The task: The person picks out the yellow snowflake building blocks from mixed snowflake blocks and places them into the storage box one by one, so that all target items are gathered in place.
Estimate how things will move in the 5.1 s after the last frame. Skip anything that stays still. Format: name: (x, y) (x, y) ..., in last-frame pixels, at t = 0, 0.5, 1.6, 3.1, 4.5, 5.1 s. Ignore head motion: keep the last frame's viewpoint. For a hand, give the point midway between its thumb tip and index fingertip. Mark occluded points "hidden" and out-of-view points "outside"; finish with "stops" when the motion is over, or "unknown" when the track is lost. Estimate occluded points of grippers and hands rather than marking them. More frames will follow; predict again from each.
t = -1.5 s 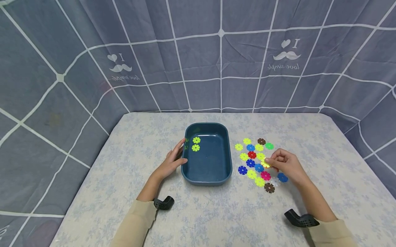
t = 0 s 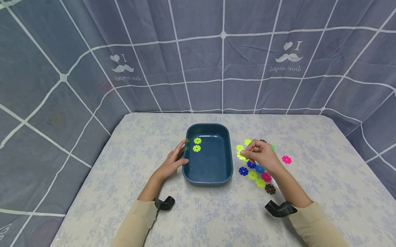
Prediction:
yellow snowflake block: (241, 155) (230, 152) (207, 148) (193, 147) (195, 155) (195, 157)
right hand: (242, 153) (231, 151) (208, 146) (192, 145) (193, 154) (194, 154)

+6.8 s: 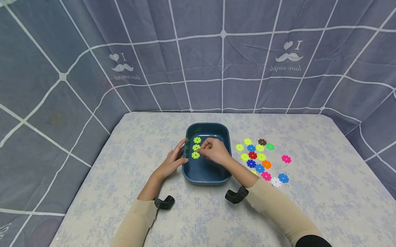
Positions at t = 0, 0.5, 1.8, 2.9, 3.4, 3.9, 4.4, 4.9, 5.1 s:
right hand: (197, 151) (206, 150) (244, 148) (263, 145) (263, 146) (261, 147) stops

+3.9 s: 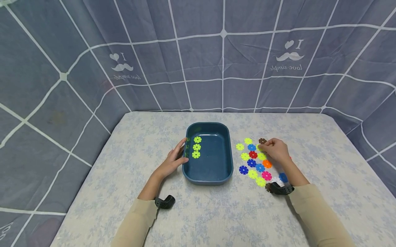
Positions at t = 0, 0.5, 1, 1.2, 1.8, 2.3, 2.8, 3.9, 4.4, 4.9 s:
yellow snowflake block: (260, 147) (260, 147) (260, 146) (260, 146) (260, 146) (261, 146) (260, 144) (252, 141) (245, 140) (239, 141)
right hand: (261, 147) (260, 148) (260, 148) (260, 147) (259, 146) (262, 144) (260, 143) (252, 139) (246, 139) (240, 140)

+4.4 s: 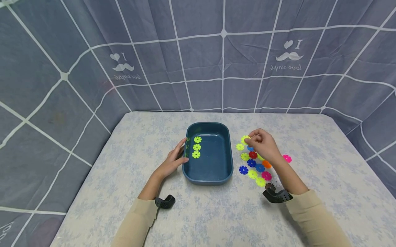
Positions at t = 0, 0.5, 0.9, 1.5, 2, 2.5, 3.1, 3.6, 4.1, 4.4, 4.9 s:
yellow snowflake block: (245, 139) (239, 140) (235, 141) (223, 144) (215, 144) (208, 149) (200, 152) (195, 156) (193, 157) (194, 160) (194, 163)
right hand: (246, 138) (240, 139) (235, 140) (223, 143) (214, 144) (207, 147) (199, 151) (193, 154) (191, 156) (191, 159) (192, 162)

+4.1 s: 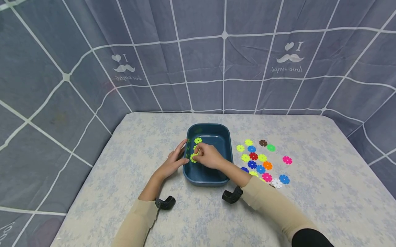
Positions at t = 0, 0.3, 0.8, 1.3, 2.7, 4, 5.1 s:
right hand: (191, 157) (191, 160) (192, 163) (192, 163) (191, 160) (202, 148) (228, 141)

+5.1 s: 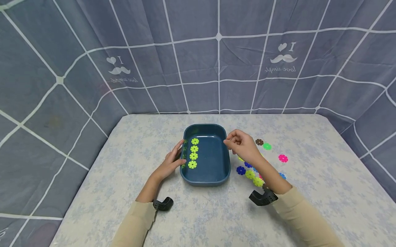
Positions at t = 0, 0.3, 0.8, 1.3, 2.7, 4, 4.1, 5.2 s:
right hand: (224, 141) (232, 141) (245, 142) (254, 144) (257, 155) (258, 156) (258, 155) (256, 153)

